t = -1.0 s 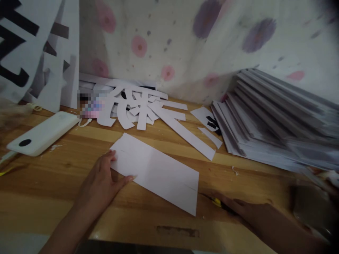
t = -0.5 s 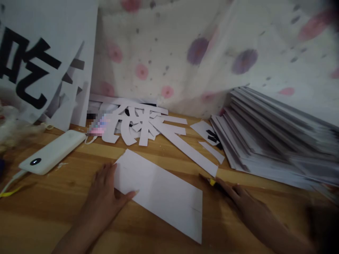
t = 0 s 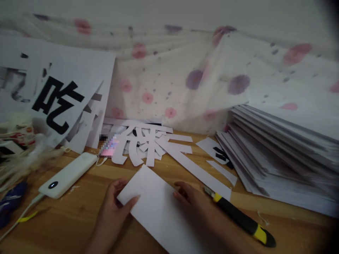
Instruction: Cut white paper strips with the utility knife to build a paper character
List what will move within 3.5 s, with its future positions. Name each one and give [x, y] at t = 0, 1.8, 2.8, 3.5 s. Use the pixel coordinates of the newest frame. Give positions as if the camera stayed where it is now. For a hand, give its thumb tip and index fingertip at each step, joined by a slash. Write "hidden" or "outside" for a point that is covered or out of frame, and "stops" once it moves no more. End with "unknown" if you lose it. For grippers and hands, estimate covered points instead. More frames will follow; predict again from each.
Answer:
white paper strip: [158, 210] [159, 184] [151, 189] [157, 197]
white paper strip: hidden hidden [183, 191] [174, 194]
left hand: [134, 191]/[124, 179] [150, 161]/[152, 163] [150, 160]/[137, 155] [155, 165]/[158, 164]
right hand: [177, 192]/[174, 188] [162, 178]/[152, 175] [172, 172]/[170, 167] [172, 169]/[168, 166]

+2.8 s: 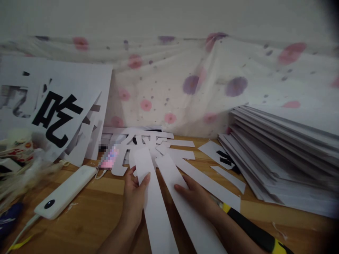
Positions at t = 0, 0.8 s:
white paper strip: [154, 205] [161, 213]
white paper strip: [188, 205] [179, 209]
left hand: [151, 171]/[137, 166] [156, 176]/[160, 174]

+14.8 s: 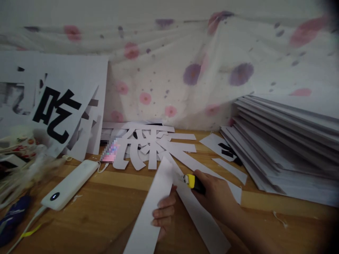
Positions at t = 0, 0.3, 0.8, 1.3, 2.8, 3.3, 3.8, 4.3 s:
black and yellow utility knife: [198, 185] [198, 185] [197, 188] [183, 218] [196, 186] [223, 189] [230, 192] [245, 208]
white paper strip: [152, 208] [148, 209] [146, 211] [159, 209] [152, 216] [138, 224] [143, 221] [147, 219]
white paper strip: [199, 213] [199, 213] [199, 213] [199, 213] [199, 213] [199, 213] [199, 213] [184, 180]
left hand: [165, 189]/[170, 189] [163, 187]/[169, 184] [156, 176]/[161, 180] [160, 175]/[158, 182] [159, 183]/[164, 184] [154, 183]/[155, 171] [143, 170]/[147, 171] [140, 163]/[145, 163]
right hand: [194, 186]/[192, 183] [196, 187]/[193, 183] [195, 190]/[193, 187] [185, 217]/[180, 219] [193, 189]/[193, 186] [219, 192]/[221, 191] [219, 190]/[223, 182] [199, 202]/[196, 178]

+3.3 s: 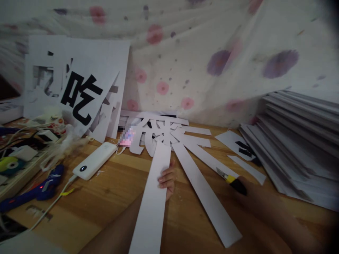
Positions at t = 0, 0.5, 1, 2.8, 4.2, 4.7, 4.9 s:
black and yellow utility knife: [237, 185] [246, 189] [256, 204] stops
white paper strip: [153, 201] [158, 200] [164, 199] [171, 212] stops
white paper strip: [204, 192] [204, 192] [200, 170] [176, 178] [168, 209] [175, 212] [172, 205]
left hand: [169, 169]/[170, 159] [158, 156]/[162, 157] [156, 149]/[161, 150] [129, 172]/[95, 163] [132, 181]/[129, 165] [136, 183]/[131, 165] [135, 183]/[132, 165]
right hand: [233, 187]/[234, 186] [234, 184]/[239, 178] [212, 192]/[211, 170] [203, 218]/[194, 203] outside/[196, 210] outside/[215, 229] outside/[212, 222]

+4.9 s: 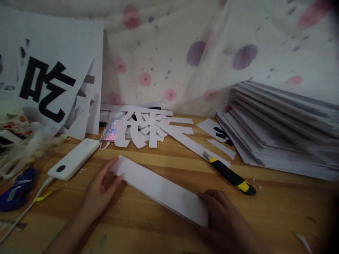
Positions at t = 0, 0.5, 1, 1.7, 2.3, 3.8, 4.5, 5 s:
white paper strip: [160, 188] [155, 156] stops
long white paper strip: [195, 146] [195, 146] [181, 132] [169, 156] [165, 196] [156, 189] stops
left hand: [122, 174]/[118, 158] [153, 199]/[158, 169] [155, 206]/[160, 172] unknown
right hand: [204, 222]/[196, 196] [187, 174]/[185, 157] [180, 136]/[182, 130] [170, 164]/[162, 152] [163, 211]/[153, 191] [197, 212]/[186, 190] stops

